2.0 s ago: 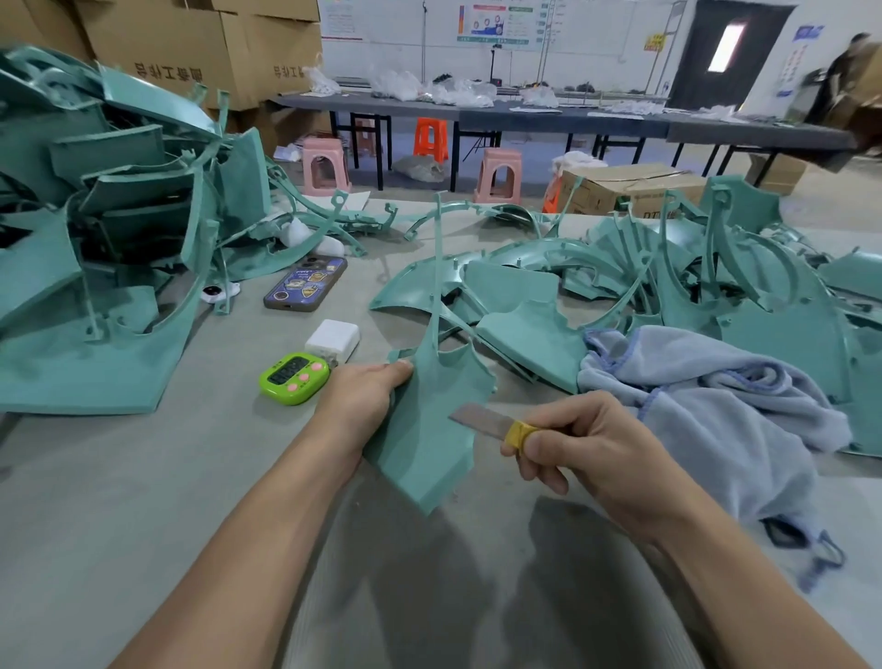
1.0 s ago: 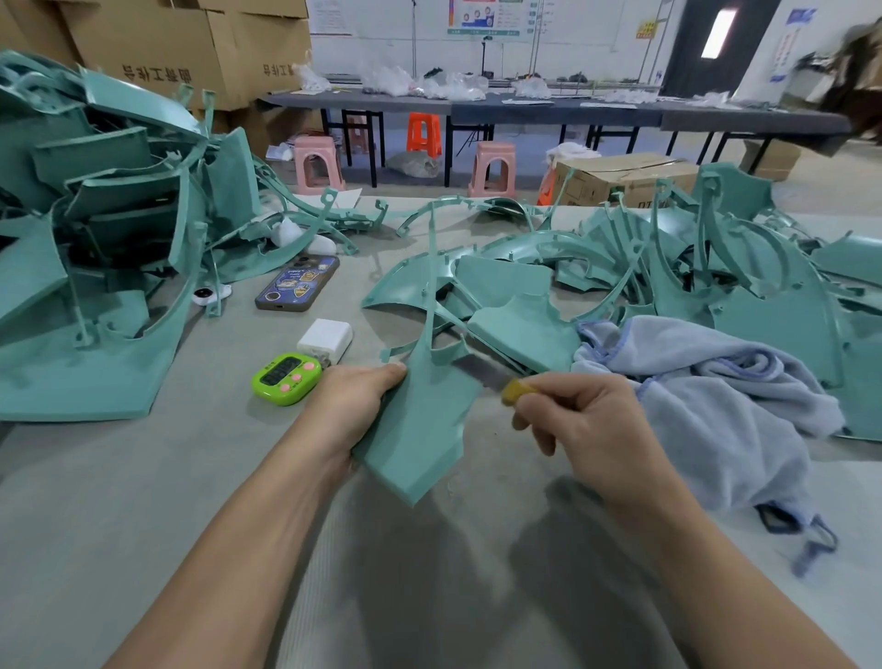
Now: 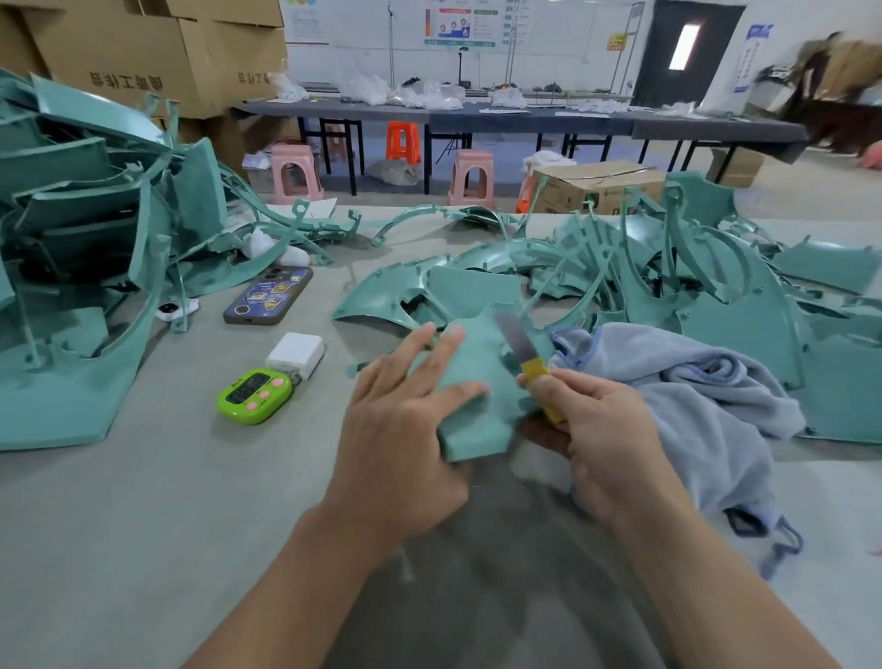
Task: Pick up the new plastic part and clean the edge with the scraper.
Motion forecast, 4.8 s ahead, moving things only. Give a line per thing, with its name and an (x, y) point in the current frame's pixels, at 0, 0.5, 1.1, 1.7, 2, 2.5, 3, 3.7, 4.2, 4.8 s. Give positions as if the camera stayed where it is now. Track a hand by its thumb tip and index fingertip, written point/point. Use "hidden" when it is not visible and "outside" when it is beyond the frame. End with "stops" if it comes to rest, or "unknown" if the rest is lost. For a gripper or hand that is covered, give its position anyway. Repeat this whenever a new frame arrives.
teal plastic part with long arm: (485, 383) (449, 380) (457, 387) (475, 384) (451, 380) (437, 369) (463, 376) (469, 379) (466, 377) (447, 240)
yellow-handled scraper blade: (531, 364) (509, 364) (499, 375) (555, 359) (501, 358) (466, 344) (501, 343) (514, 354) (544, 342) (532, 249)
left hand: (464, 448)/(483, 384) (452, 378)/(450, 354) (470, 387)/(463, 395) (469, 382)/(475, 370) (440, 359)/(446, 358) (457, 370)/(450, 390) (464, 376)/(460, 384) (465, 380)/(452, 389) (463, 382)/(458, 369) (409, 360)/(422, 331)
right hand: (525, 381)/(515, 384) (515, 380)/(519, 419) (512, 388)/(521, 421) (560, 365)/(559, 393) (509, 371)/(510, 402) (479, 351)/(487, 390) (513, 351)/(521, 391) (526, 363)/(531, 398) (551, 358)/(539, 377) (519, 272)/(507, 290)

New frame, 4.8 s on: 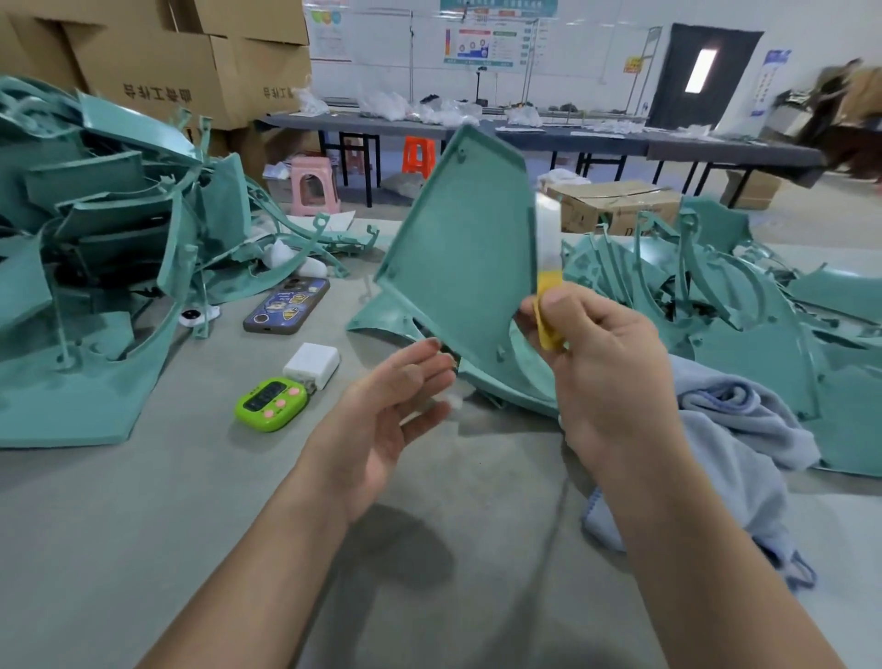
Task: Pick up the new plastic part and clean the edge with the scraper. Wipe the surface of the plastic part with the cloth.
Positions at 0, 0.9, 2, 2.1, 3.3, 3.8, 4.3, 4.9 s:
teal plastic part with long arm: (466, 262) (483, 308) (482, 358) (477, 350) (473, 337) (420, 334) (431, 342) (443, 351)
yellow-handled scraper blade: (549, 276) (574, 350) (571, 369) (579, 345) (495, 498) stops
light blue cloth: (728, 441) (728, 441) (728, 441) (728, 441) (728, 441) (710, 434) (545, 514) (525, 488)
left hand: (423, 376)/(436, 347) (421, 357)/(445, 334) (435, 383)/(446, 364) (426, 376)/(437, 362) (462, 371)/(454, 332) (418, 365)/(427, 346) unknown
right hand: (534, 295)/(523, 312) (567, 369)/(546, 389) (573, 379)/(554, 409) (571, 368)/(556, 406) (509, 397)/(497, 403) (589, 419)/(603, 407) (435, 390)/(417, 365) (482, 333)/(490, 339)

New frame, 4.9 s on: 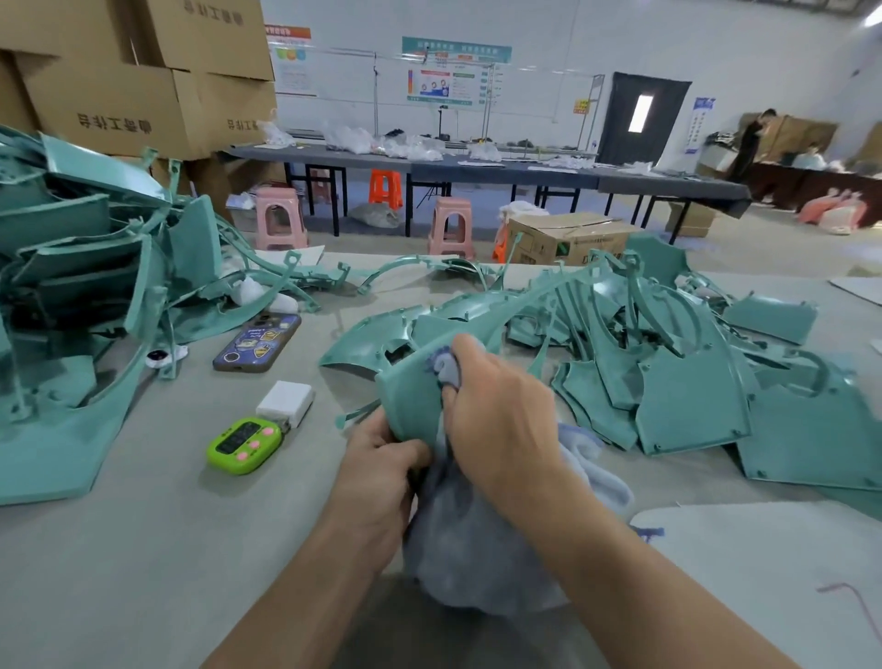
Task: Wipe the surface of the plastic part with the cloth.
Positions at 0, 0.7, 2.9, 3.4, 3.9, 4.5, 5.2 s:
teal plastic part with long arm: (416, 386) (400, 394) hidden hidden (449, 452) (482, 505) (489, 502)
light blue cloth: (496, 517) (529, 450) (491, 488) (469, 529) (489, 503) (526, 448) (539, 430)
left hand: (432, 463)/(447, 409) (411, 444)/(422, 398) unknown
right hand: (452, 369)/(460, 375) (441, 385)/(457, 411) (398, 509)/(352, 427) (410, 385)/(410, 401) (451, 348)/(453, 363) (510, 321)/(500, 346) (513, 485)/(500, 462)

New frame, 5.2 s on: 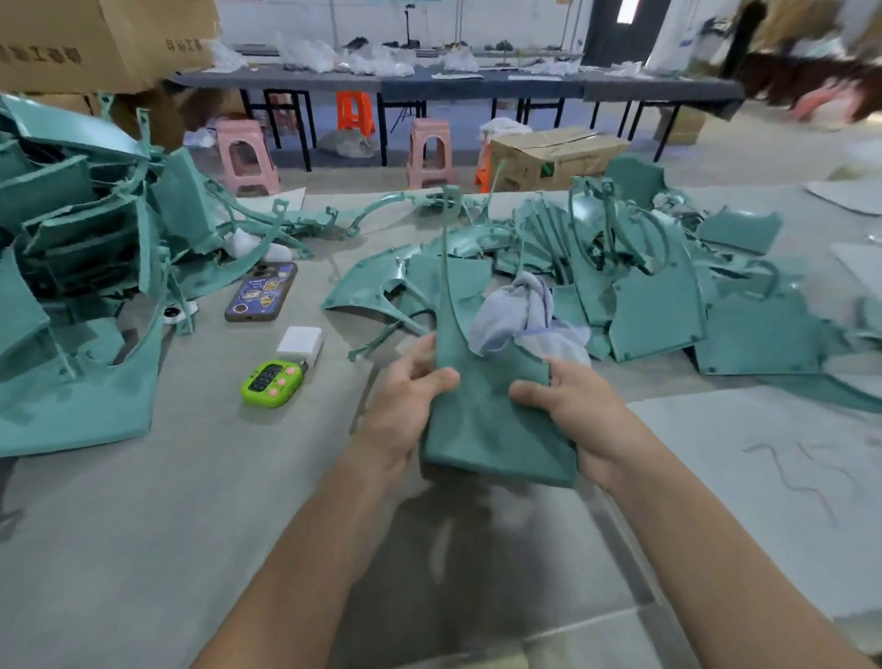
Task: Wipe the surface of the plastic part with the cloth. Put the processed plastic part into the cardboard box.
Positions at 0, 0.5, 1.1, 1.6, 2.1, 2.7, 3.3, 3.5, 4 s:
teal plastic part with long arm: (489, 411) (602, 478) outside outside outside hidden hidden hidden hidden
light blue cloth: (531, 324) (531, 324) (531, 324) (531, 324) (531, 324) (531, 324) (510, 394) (507, 395) (621, 349)
left hand: (451, 372)/(461, 347) (574, 314)/(593, 349) outside outside outside outside (413, 334)/(406, 310) (387, 345)/(378, 323) (399, 348)/(392, 350)
right hand: (508, 396)/(496, 380) (627, 462)/(617, 449) outside unknown

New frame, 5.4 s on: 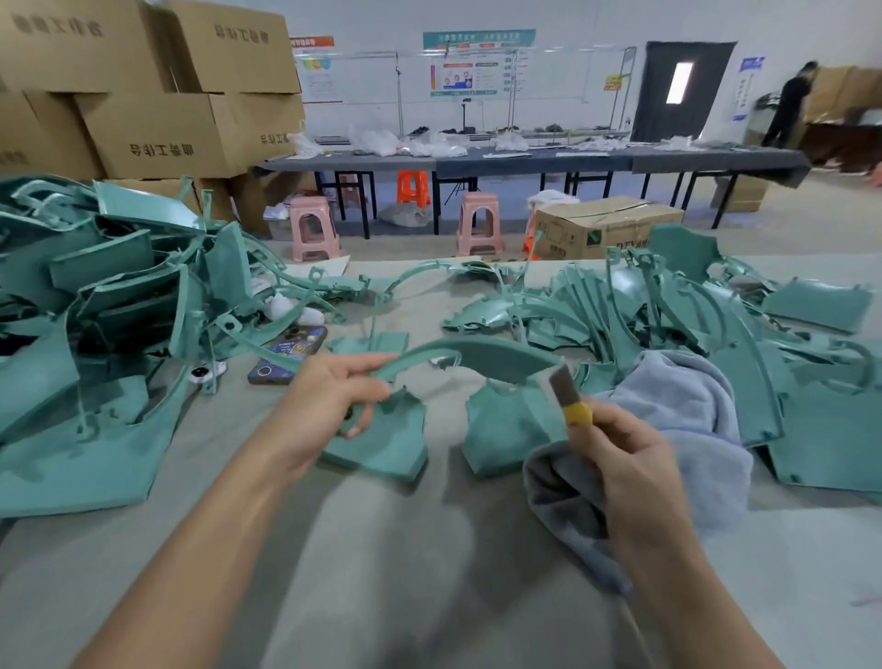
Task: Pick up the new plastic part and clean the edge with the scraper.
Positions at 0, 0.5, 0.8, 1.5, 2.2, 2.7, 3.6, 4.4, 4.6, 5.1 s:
yellow-handled scraper blade: (573, 406) (568, 386) (532, 417) (535, 441) (511, 457) (488, 475) (517, 463) (554, 411) (571, 401) (576, 393)
teal plastic part with long arm: (489, 359) (537, 417) (488, 431) (449, 461) (446, 468) (437, 484) (431, 487) (439, 490) (437, 487) (440, 509)
left hand: (386, 387)/(401, 354) (367, 394)/(418, 395) (485, 454)/(483, 430) (422, 428)/(439, 456) (425, 427)/(441, 453) (430, 435)/(440, 470) (442, 467)/(441, 502) (445, 488)/(440, 523) (432, 496)/(428, 530) (441, 489)/(426, 528)
right hand: (566, 423)/(563, 432) (555, 419)/(547, 415) (517, 451)/(511, 447) (541, 467)/(539, 475) (511, 468)/(515, 507) (497, 479)/(490, 515) (523, 473)/(520, 504) (566, 429)/(560, 455) (578, 423)/(571, 442) (578, 415)/(569, 436)

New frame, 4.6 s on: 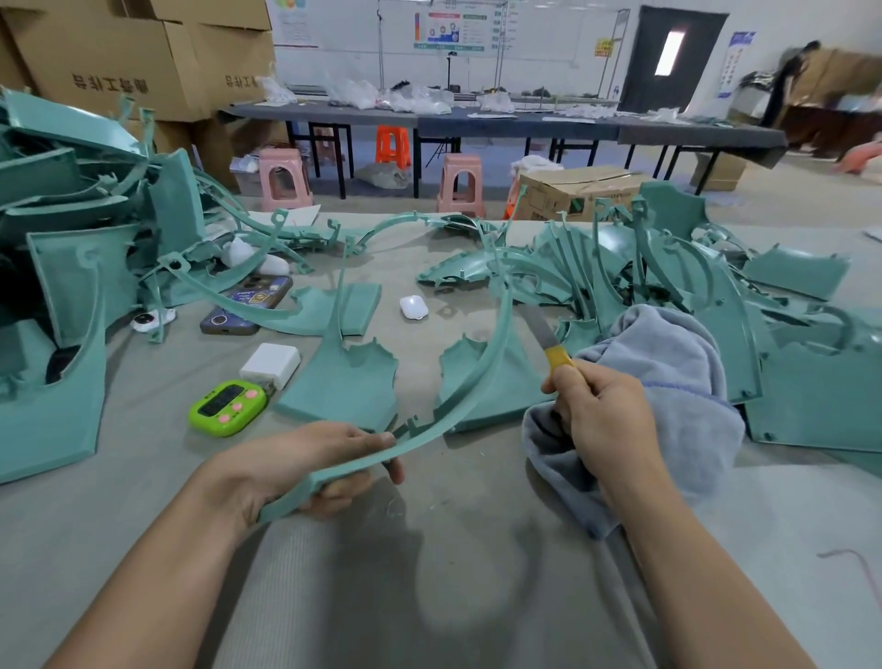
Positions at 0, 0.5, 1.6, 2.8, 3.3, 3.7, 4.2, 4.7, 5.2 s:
yellow-handled scraper blade: (554, 350) (560, 341) (494, 382) (534, 354) (483, 382) (464, 383) (481, 377) (473, 377) (448, 393)
teal plastic part with long arm: (407, 441) (409, 465) (394, 418) (404, 405) (421, 390) (429, 401) (444, 410) (440, 415) (444, 422)
left hand: (400, 448)/(395, 485) (410, 442)/(393, 484) (374, 359)/(349, 362) (376, 354)/(363, 353) (393, 370)/(382, 361) (410, 374)/(397, 365) (408, 378)/(399, 367) (415, 382)/(402, 373) (422, 378)/(415, 372)
right hand: (559, 376)/(551, 395) (560, 367)/(550, 388) (502, 401)/(521, 432) (542, 377)/(526, 404) (486, 403)/(478, 436) (467, 406)/(451, 431) (494, 389)/(506, 429) (480, 397)/(482, 432) (462, 405)/(484, 445)

